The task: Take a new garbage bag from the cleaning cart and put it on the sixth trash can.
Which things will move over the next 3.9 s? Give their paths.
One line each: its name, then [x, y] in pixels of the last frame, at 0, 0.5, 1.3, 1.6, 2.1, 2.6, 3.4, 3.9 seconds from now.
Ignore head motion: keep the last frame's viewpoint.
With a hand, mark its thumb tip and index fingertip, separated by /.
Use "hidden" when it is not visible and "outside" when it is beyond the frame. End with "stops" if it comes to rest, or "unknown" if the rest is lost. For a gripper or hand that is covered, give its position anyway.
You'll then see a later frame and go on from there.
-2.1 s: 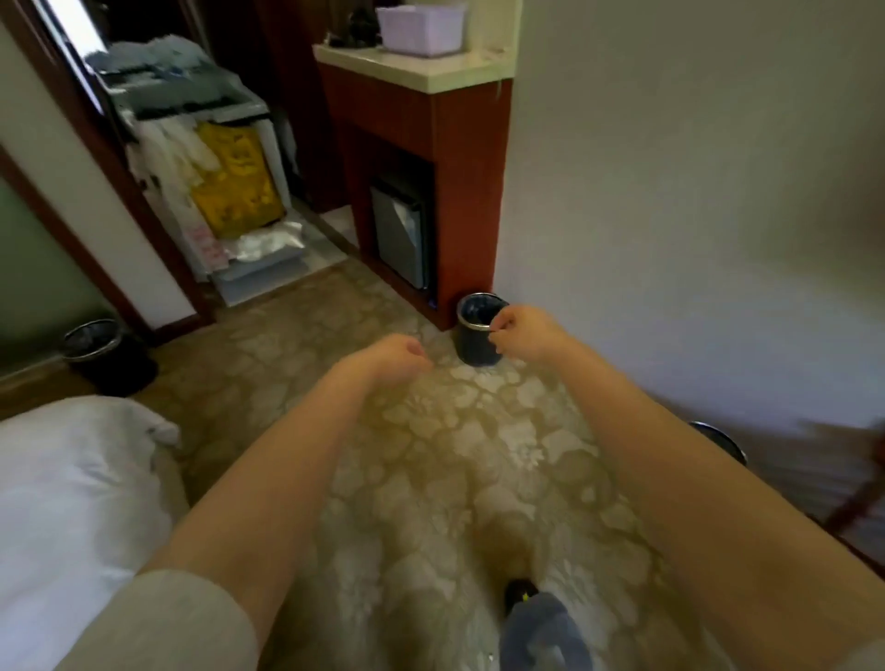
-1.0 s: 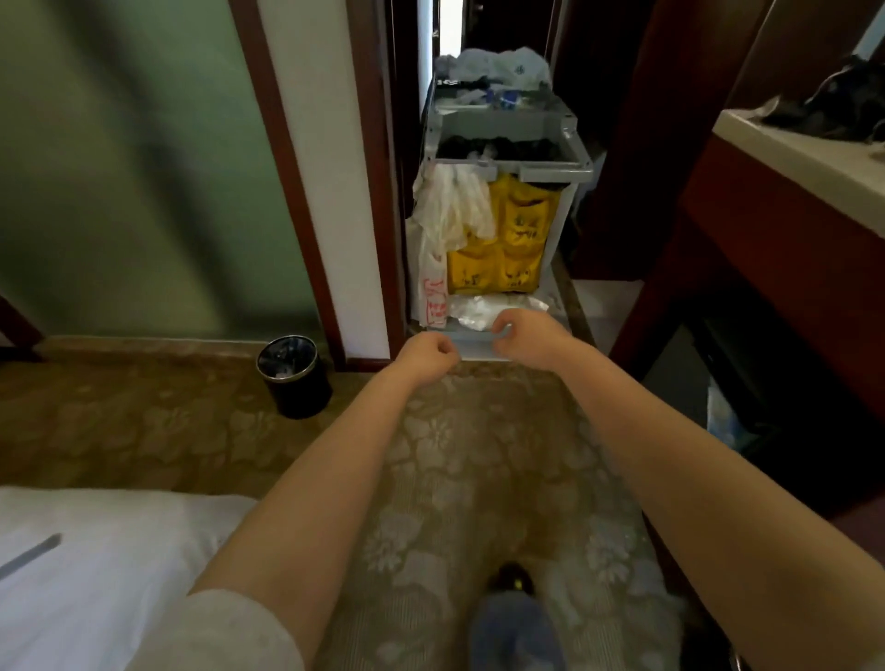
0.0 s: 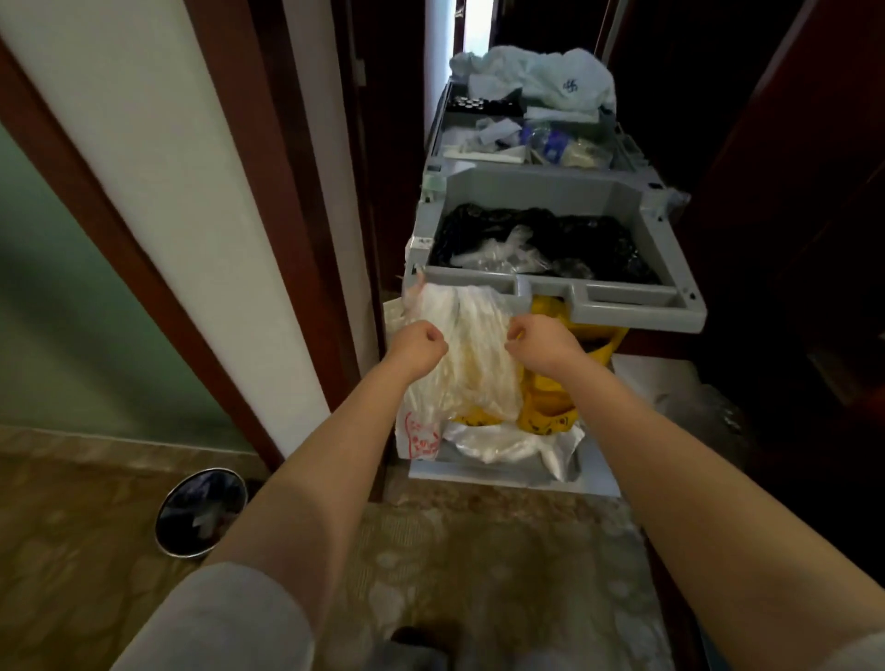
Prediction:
clear plastic bin liner: [466, 353] [466, 360] [480, 319] [450, 324] outside hidden hidden hidden
left hand: [443, 340]/[443, 339] [449, 305]/[444, 285] [447, 297]/[442, 288] [397, 264]/[428, 284] outside unknown
right hand: [509, 339]/[508, 335] [466, 285]/[480, 274] [511, 229]/[525, 232] [456, 294]/[462, 290] outside unknown

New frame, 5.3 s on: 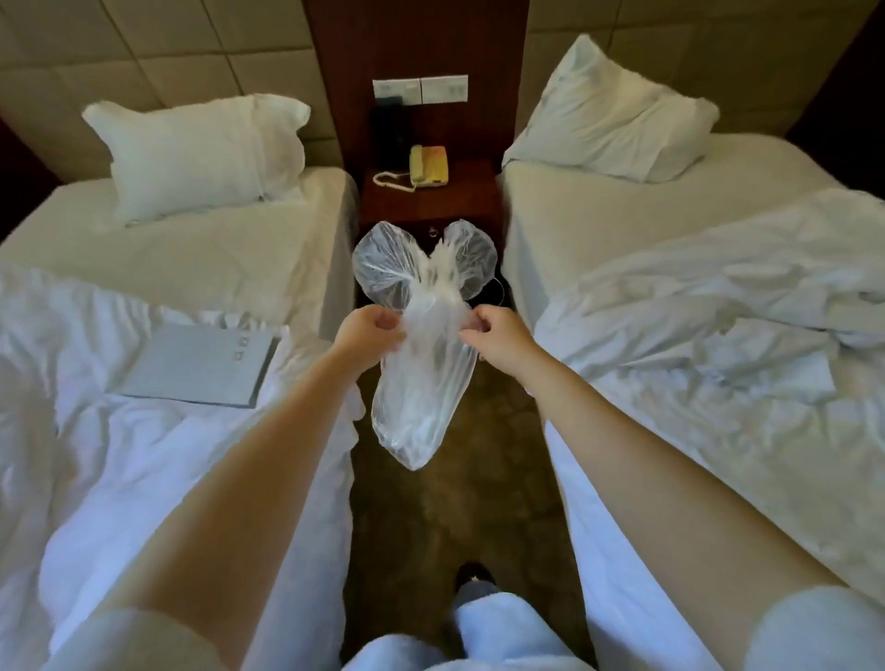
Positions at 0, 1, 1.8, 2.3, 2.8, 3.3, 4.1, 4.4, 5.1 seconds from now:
clear plastic bin liner: [423, 346] [426, 238] [436, 306] [432, 322] [438, 314] [434, 314] [442, 325] [437, 329] [434, 325]
left hand: [401, 334]/[400, 330] [413, 248]/[414, 246] [432, 320]/[430, 320] [424, 332]/[423, 327] [416, 311]/[415, 317] [410, 308]/[411, 310] [431, 319]/[431, 321] [420, 325]/[420, 327] [426, 330]/[424, 333]
right hand: [460, 331]/[472, 337] [445, 241]/[444, 244] [440, 317]/[443, 315] [439, 322]/[440, 321] [456, 318]/[460, 313] [456, 312]/[457, 314] [444, 322]/[458, 286] [454, 328]/[454, 331] [442, 346]/[439, 326]

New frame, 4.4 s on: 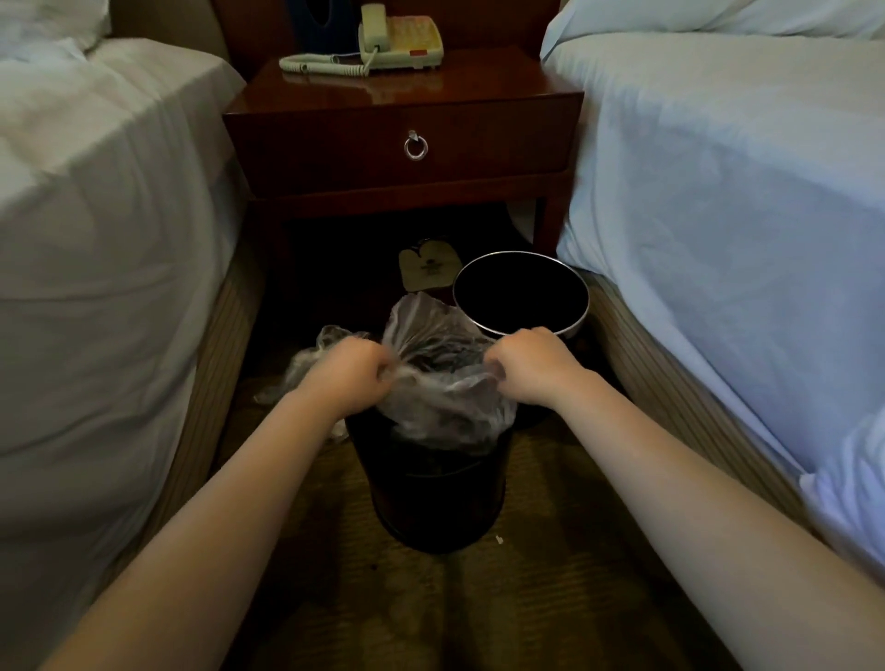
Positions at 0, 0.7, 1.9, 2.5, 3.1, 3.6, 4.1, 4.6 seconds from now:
clear plastic bin liner: [442, 380] [433, 368] [454, 415] [450, 408] [439, 413] [438, 418] [432, 421] [433, 425]
left hand: [392, 371]/[392, 376] [410, 385]/[403, 394] [359, 497]/[364, 491] [433, 469]/[417, 467] [422, 385]/[401, 334] [425, 355]/[400, 330] [391, 350]/[362, 335] [394, 404]/[400, 393]
right hand: [494, 375]/[498, 384] [464, 433]/[448, 370] [511, 505]/[497, 497] [477, 466]/[471, 432] [451, 364]/[460, 312] [442, 357]/[454, 320] [459, 347]/[471, 329] [452, 404]/[463, 408]

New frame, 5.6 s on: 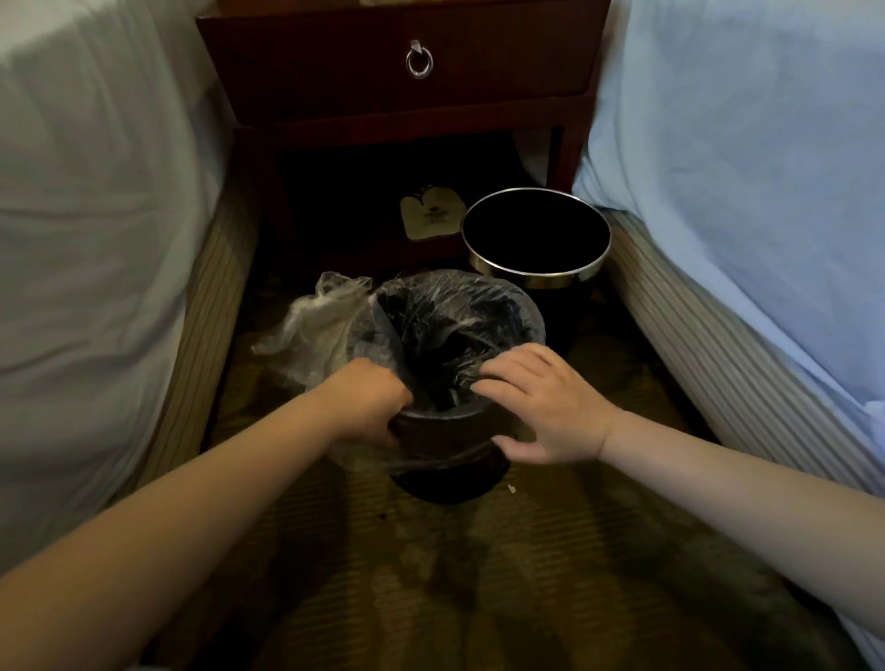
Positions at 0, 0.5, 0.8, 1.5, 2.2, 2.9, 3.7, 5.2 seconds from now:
left hand: [408, 435]/[396, 416] [437, 407]/[410, 393] [360, 314]/[331, 358] [363, 354]/[362, 363] [546, 360]/[514, 390] [525, 411]/[513, 398] [399, 379]/[391, 386] [383, 301]/[354, 297]
right hand: [491, 437]/[473, 384] [474, 518]/[413, 492] [402, 448]/[379, 412] [428, 435]/[435, 416] [564, 343]/[573, 352] [574, 319]/[571, 317] [474, 401]/[483, 413] [439, 290]/[439, 245]

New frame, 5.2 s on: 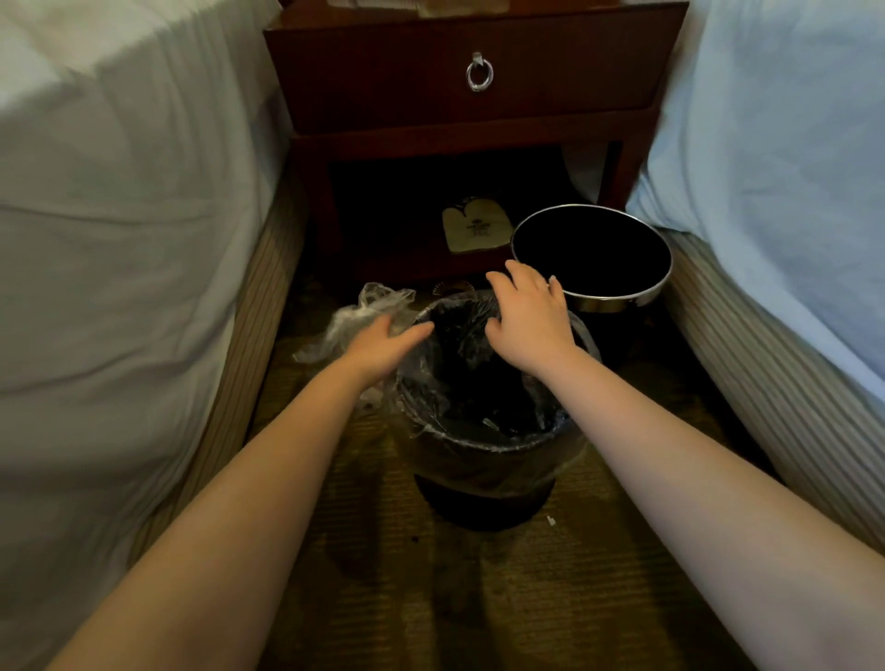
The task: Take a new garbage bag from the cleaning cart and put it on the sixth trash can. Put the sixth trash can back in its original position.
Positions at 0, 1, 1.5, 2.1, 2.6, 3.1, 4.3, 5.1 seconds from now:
clear plastic bin liner: [484, 390] [490, 418] stops
black bin sleeve with silver rim: [592, 277] [592, 276] [615, 229] [678, 62] [547, 200] [527, 269] [495, 410] [491, 407]
left hand: [431, 319]/[399, 312] [539, 268]/[509, 238] [540, 242]/[514, 184] [533, 92]/outside [406, 62]/[402, 45] [405, 157]/[398, 153] [422, 338]/[402, 333] [331, 350]/[317, 350]
right hand: [489, 310]/[491, 263] [644, 297]/[679, 269] [673, 270]/[727, 219] [798, 104]/outside [731, 35]/outside [686, 114]/[655, 119] [582, 362]/[587, 325] [470, 311]/[464, 298]

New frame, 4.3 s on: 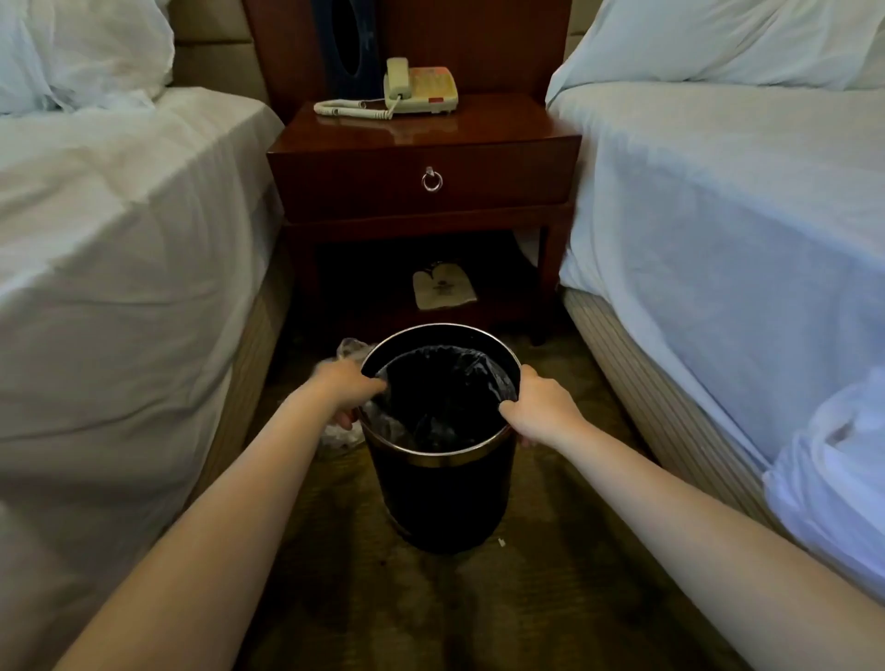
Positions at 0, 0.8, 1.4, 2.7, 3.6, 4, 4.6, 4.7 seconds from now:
filled translucent garbage bag: [343, 415] [343, 415] [354, 394] hidden hidden hidden hidden hidden
left hand: [382, 385]/[368, 381] [312, 396]/[300, 396] [341, 377]/[336, 376] unknown
right hand: [505, 401]/[512, 372] [422, 362]/[419, 352] [384, 358]/[377, 345] unknown

